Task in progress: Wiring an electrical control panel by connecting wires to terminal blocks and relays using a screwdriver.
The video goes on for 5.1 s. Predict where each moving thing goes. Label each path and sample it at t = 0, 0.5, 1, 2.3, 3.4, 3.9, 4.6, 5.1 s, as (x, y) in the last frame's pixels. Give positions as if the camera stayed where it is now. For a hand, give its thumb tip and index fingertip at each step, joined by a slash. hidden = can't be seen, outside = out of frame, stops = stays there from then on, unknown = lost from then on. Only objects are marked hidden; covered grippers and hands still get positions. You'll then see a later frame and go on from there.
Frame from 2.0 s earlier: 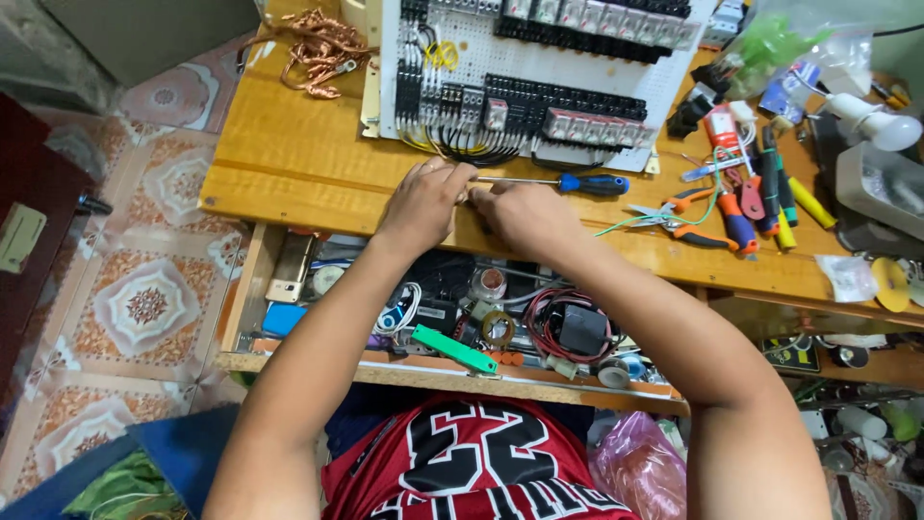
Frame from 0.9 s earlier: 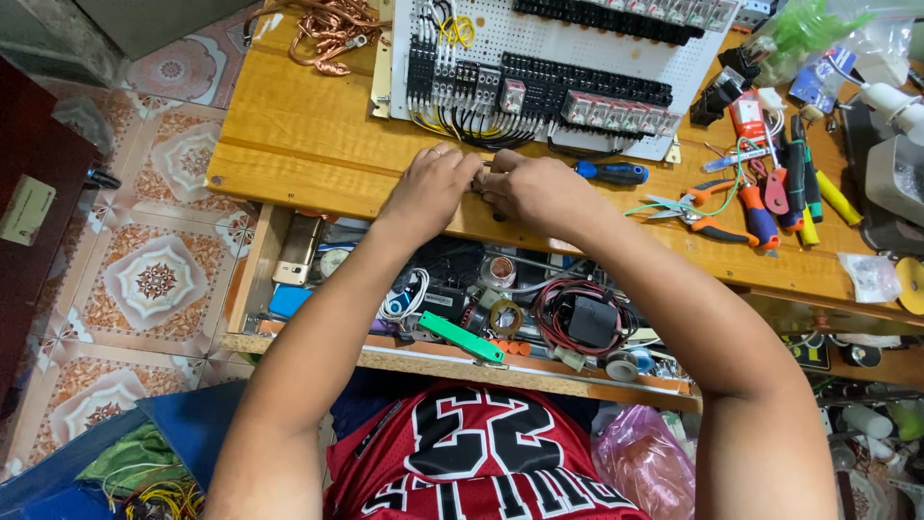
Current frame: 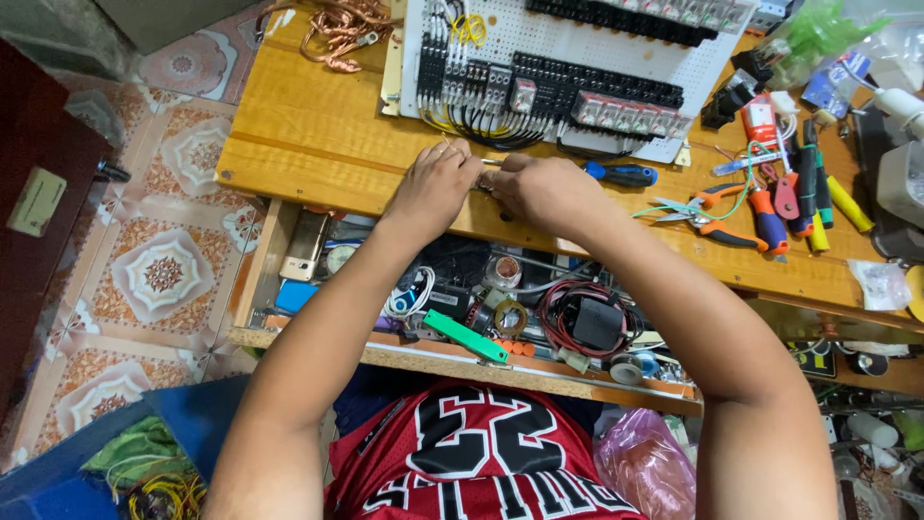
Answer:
thin green wire with copper core: (642, 212) (652, 211) (584, 218) (642, 215) stops
right hand: (497, 202)/(502, 194) (494, 189)/(497, 187) (492, 187)/(487, 181) (495, 194)/(488, 183) (500, 200)/(499, 194) (497, 192)/(500, 193) (500, 196)/(502, 195) (497, 199)/(495, 191)

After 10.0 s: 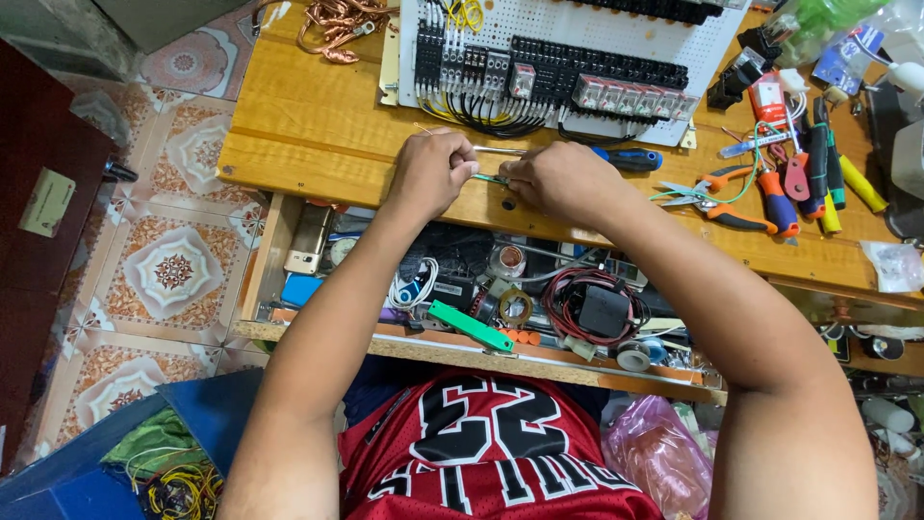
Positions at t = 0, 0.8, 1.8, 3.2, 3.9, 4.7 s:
thin green wire with copper core: (657, 198) (657, 196) (664, 195) (660, 195) (610, 197) (661, 185)
silver utility knife: hidden hidden hidden (524, 182) (492, 279) (526, 313)
left hand: (471, 169)/(471, 165) (470, 169)/(471, 165) (470, 168)/(471, 165) (470, 167)/(471, 164) (481, 141)/(485, 132) (554, 173)/(549, 176)
right hand: (515, 186)/(512, 180) (515, 184)/(509, 177) (523, 186)/(517, 181) (538, 189)/(532, 182) (496, 292)/(490, 261) (563, 190)/(555, 208)

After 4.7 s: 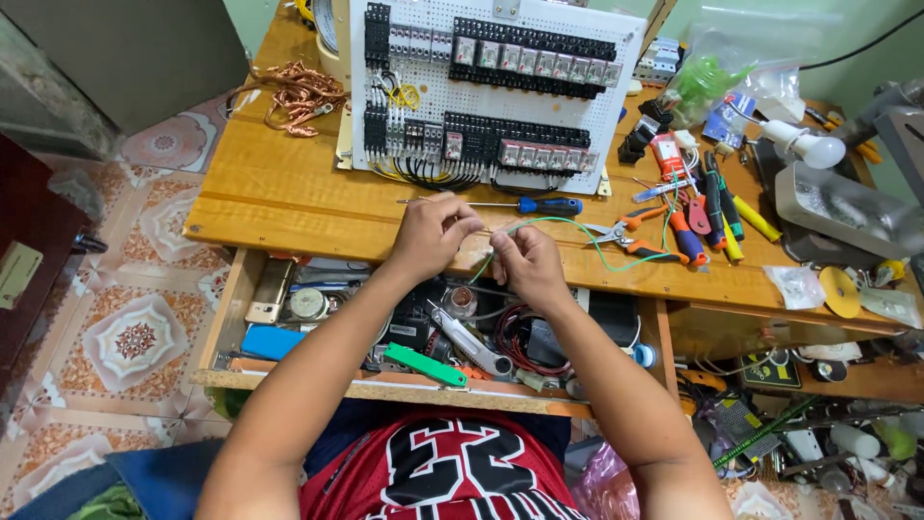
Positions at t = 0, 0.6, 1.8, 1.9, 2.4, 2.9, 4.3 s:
thin green wire with copper core: (575, 224) (573, 225) (557, 192) (558, 194) (519, 195) (507, 200) (525, 186)
left hand: (483, 218)/(481, 220) (480, 188)/(479, 199) (483, 199)/(482, 213) (492, 208)/(489, 223) (447, 184)/(450, 189) (456, 184)/(444, 199) (464, 254)/(459, 245)
right hand: (496, 233)/(491, 249) (496, 242)/(497, 257) (506, 238)/(515, 259) (503, 246)/(514, 263) (523, 242)/(534, 265) (511, 264)/(521, 280) (486, 253)/(491, 250)

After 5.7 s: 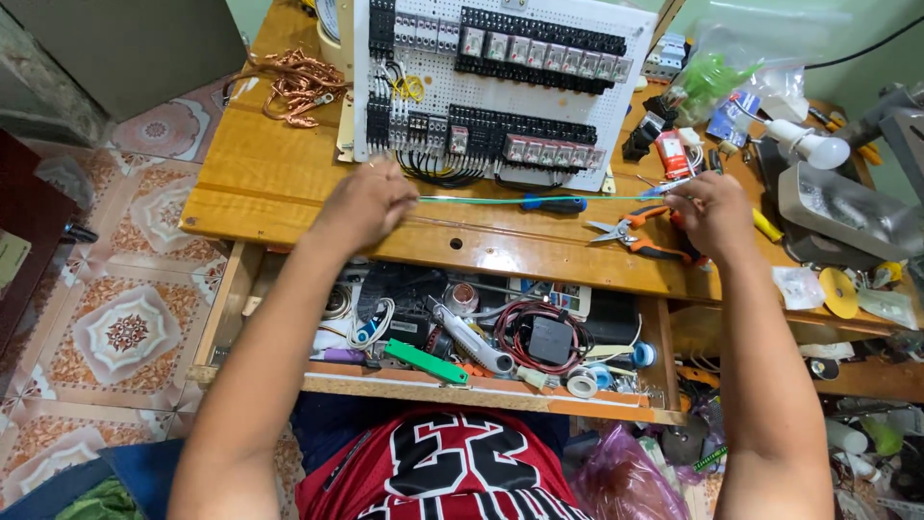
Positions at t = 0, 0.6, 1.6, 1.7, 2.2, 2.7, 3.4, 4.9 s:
thin green wire with copper core: (534, 199) (511, 221) (507, 232) (509, 231) (543, 221) (534, 220) (535, 222) (558, 216)
silver utility knife: (471, 338) (465, 336) (472, 287) (461, 263) (447, 235) (438, 235) (430, 229) (426, 222)
left hand: (413, 206)/(409, 208) (423, 215)/(424, 211) (425, 218)/(422, 218) (423, 220)/(422, 220) (420, 220)/(419, 219) (417, 221)/(418, 220) (409, 223)/(420, 224) (411, 219)/(411, 223)
right hand: (667, 197)/(669, 196) (474, 336)/(474, 319) (473, 296)/(454, 263) (469, 276)/(453, 243) (457, 241)/(444, 226) (449, 244)/(439, 230) (444, 239)/(434, 226) (434, 221)/(430, 218)

